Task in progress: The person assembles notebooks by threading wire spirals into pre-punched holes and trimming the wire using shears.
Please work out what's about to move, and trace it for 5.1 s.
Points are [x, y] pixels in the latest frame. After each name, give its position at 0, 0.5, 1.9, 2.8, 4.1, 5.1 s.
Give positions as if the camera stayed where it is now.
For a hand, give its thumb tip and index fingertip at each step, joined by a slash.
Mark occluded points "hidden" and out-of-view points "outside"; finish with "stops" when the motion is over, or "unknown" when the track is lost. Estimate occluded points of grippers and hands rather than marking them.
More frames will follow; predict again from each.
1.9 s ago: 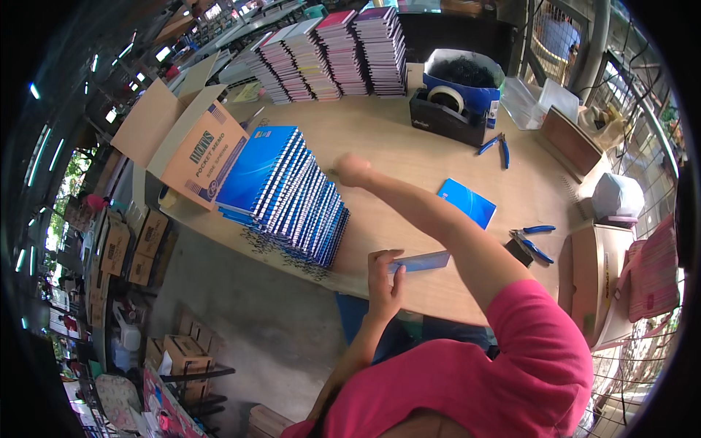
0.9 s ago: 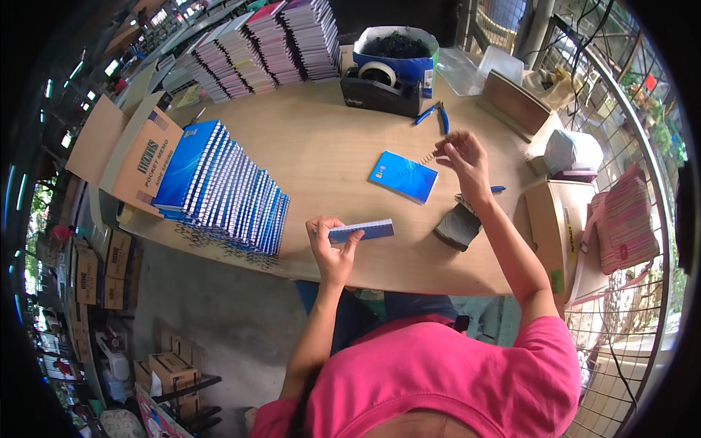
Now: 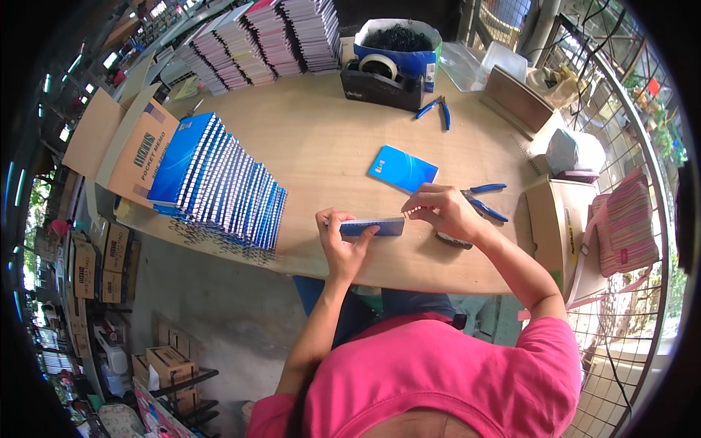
blue pocket notebook: [370, 228] [370, 226] [373, 235] [400, 215] [413, 205] [404, 222]
black wire spiral: [422, 210] [428, 216] [444, 253] [438, 238] [411, 211] [410, 217]
dark curved rubber pad: [455, 240] [455, 240] [464, 209] [403, 232] [417, 204] [426, 160]
left hand: [382, 227]/[350, 219] [379, 226]/[350, 221] [383, 239]/[352, 225] [398, 230]/[370, 211] [393, 216]/[382, 203] [370, 213]/[367, 205]
right hand: [414, 216]/[408, 210] [410, 223]/[401, 211] [462, 216]/[460, 191] [428, 210]/[408, 204] [410, 185]/[401, 174] [432, 160]/[432, 163]

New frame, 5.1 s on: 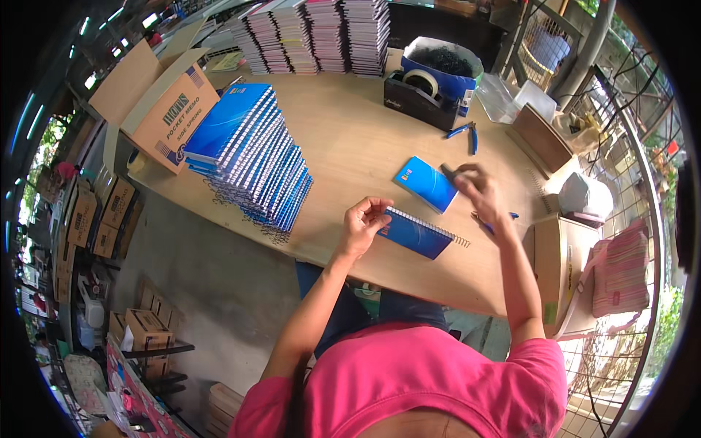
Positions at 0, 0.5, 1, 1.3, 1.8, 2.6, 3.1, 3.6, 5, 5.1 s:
blue pocket notebook: [417, 233] [403, 224] [397, 237] [396, 242] [283, 175] [227, 118] stops
blue pocket notebook: [425, 183] [425, 183] [425, 183] [425, 183] [425, 183] [425, 183] [431, 189] [418, 198] [405, 213] [405, 213]
black wire spiral: [428, 227] [413, 206] [410, 219] [408, 225] [295, 152] hidden hidden hidden hidden hidden
black wire spiral: hidden hidden hidden [532, 179] hidden hidden hidden hidden [452, 211] [451, 212]
dark curved rubber pad: [453, 176] [493, 183] stops
blue-handled wire cutters: [489, 223] [493, 224] [408, 198] [394, 197] [495, 169] [511, 232] stops
left hand: [391, 216]/[390, 207] [381, 208]/[378, 208] [378, 213]/[359, 204] [380, 215]/[360, 203] [217, 128]/[205, 109] [396, 156]/[391, 156] [413, 177]/[415, 164] [411, 191]/[403, 184] [409, 209]/[388, 199] [409, 209]/[387, 199]
right hand: [459, 178]/[456, 182] [494, 233]/[507, 217] [424, 210]/[407, 184] [419, 204]/[395, 189] [499, 182]/[498, 155] [449, 207]/[463, 191] [448, 201]/[456, 179] [538, 168]/[542, 163] [444, 218]/[442, 209] [444, 219]/[442, 211]

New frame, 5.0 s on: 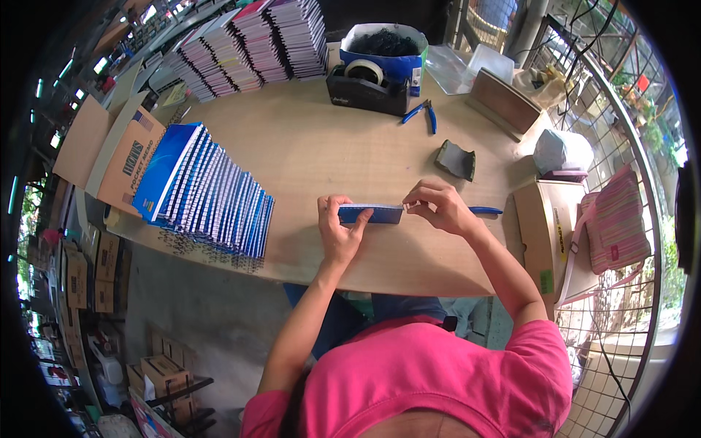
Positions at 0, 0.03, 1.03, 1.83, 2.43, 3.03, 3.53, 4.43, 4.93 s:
blue pocket notebook: [370, 214] [370, 214] [363, 219] [368, 220] [367, 221] [372, 221] [368, 222] [357, 247] [351, 257]
black wire spiral: [414, 206] [414, 206] [426, 209] [417, 221] [400, 220] [383, 213] [375, 210] [367, 234] [364, 253]
dark curved rubber pad: [456, 160] [456, 160] [456, 160] [407, 197] [385, 198] [378, 190] [381, 180] [378, 190] [377, 195]
blue-handled wire cutters: [482, 211] [482, 211] [482, 211] [482, 211] [482, 211] [482, 211] [482, 211] [348, 203] [457, 203]
left hand: [373, 210]/[349, 204] [373, 209]/[348, 204] [369, 215]/[341, 203] [380, 216]/[349, 204] [381, 215]/[349, 200] [349, 209]/[338, 195] [348, 209]/[331, 188] [337, 218]/[306, 183] [342, 228]/[315, 194]
right hand: [412, 210]/[407, 202] [412, 211]/[408, 203] [476, 170]/[437, 153] [403, 200]/[395, 201] [382, 189]/[379, 190] [373, 180]/[376, 192] [387, 183]/[389, 169] [372, 204]/[346, 186] [452, 206]/[453, 184]

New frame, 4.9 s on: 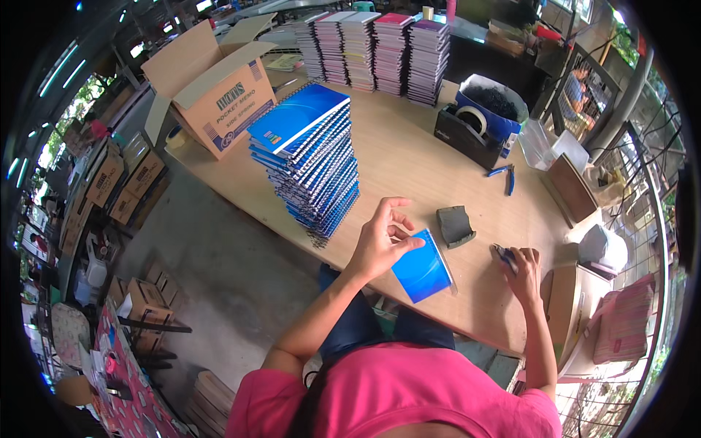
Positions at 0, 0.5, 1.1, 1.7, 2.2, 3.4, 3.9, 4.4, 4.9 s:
blue pocket notebook: [422, 266] [324, 94] [330, 107] [356, 86] [334, 91] [334, 91] hidden hidden hidden
black wire spiral: [444, 263] [346, 115] hidden hidden hidden hidden hidden hidden hidden
blue-handled wire cutters: [506, 258] [511, 265] [511, 265] hidden hidden [362, 228] [355, 224] stops
stack of blue spiral notebooks: [310, 164] [310, 164] [310, 164] [336, 143] [336, 159] stops
left hand: [417, 241]/[406, 203] [307, 93]/[303, 69] [258, 141]/[281, 136] [335, 151]/[349, 152] [310, 146]/[339, 150] [336, 227]/[321, 212] [334, 219]/[323, 212] [329, 222]/[320, 212] [327, 217]/[322, 207]
right hand: [502, 260]/[509, 241] [359, 70]/[380, 59] [396, 142]/[397, 133] [379, 158]/[384, 150] [437, 193]/[458, 170] [358, 236]/[372, 217] [350, 231]/[364, 215] [353, 231]/[366, 215] [348, 231]/[360, 217]

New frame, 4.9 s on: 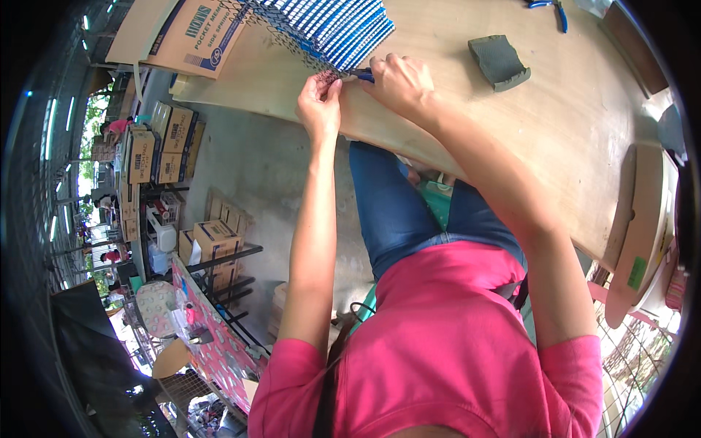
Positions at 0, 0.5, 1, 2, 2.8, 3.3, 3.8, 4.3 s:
blue-handled wire cutters: [364, 74] [365, 75] [363, 76] [360, 72] [351, 71] [357, 62] [355, 61] [353, 58]
left hand: [339, 81]/[329, 72] [334, 79]/[329, 71] [332, 75]/[331, 71] [330, 75]/[326, 67] [324, 72]/[322, 65] [323, 67]/[320, 63] [321, 68]/[318, 63] [318, 64]/[313, 58]
right hand: [367, 89]/[380, 71] [366, 86]/[381, 65] [362, 85]/[379, 70] [361, 81]/[382, 67] [355, 83]/[373, 64] [357, 78]/[377, 61] [354, 76]/[377, 59] [351, 75]/[371, 57]

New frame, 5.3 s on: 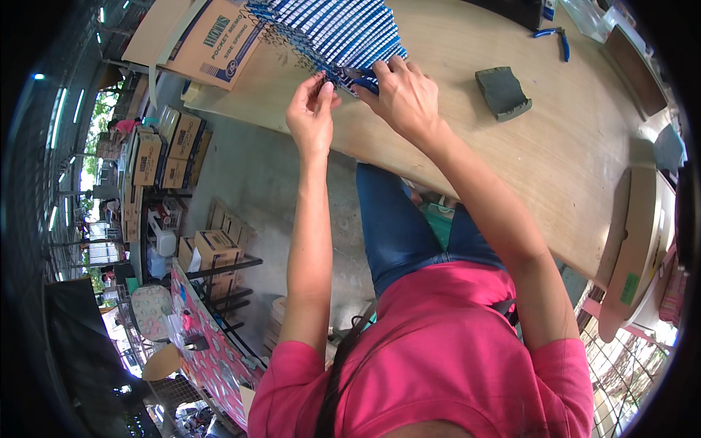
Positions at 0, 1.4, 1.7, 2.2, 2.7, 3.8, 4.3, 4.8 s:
blue-handled wire cutters: [364, 78] [357, 69] [356, 71] [357, 71] [359, 69] [354, 65] stops
left hand: [328, 84]/[324, 76] [321, 72]/[317, 69] [320, 73]/[317, 70] [320, 74]/[316, 70] [319, 76]/[314, 71] [319, 64]/[316, 63] [310, 62]/[308, 58] [308, 62]/[308, 59]
right hand: [360, 91]/[380, 75] [353, 84]/[376, 63] [353, 84]/[375, 70] [355, 85]/[377, 68] [354, 85]/[380, 66] [348, 81]/[376, 61] [344, 71]/[375, 59] [349, 73]/[374, 49]

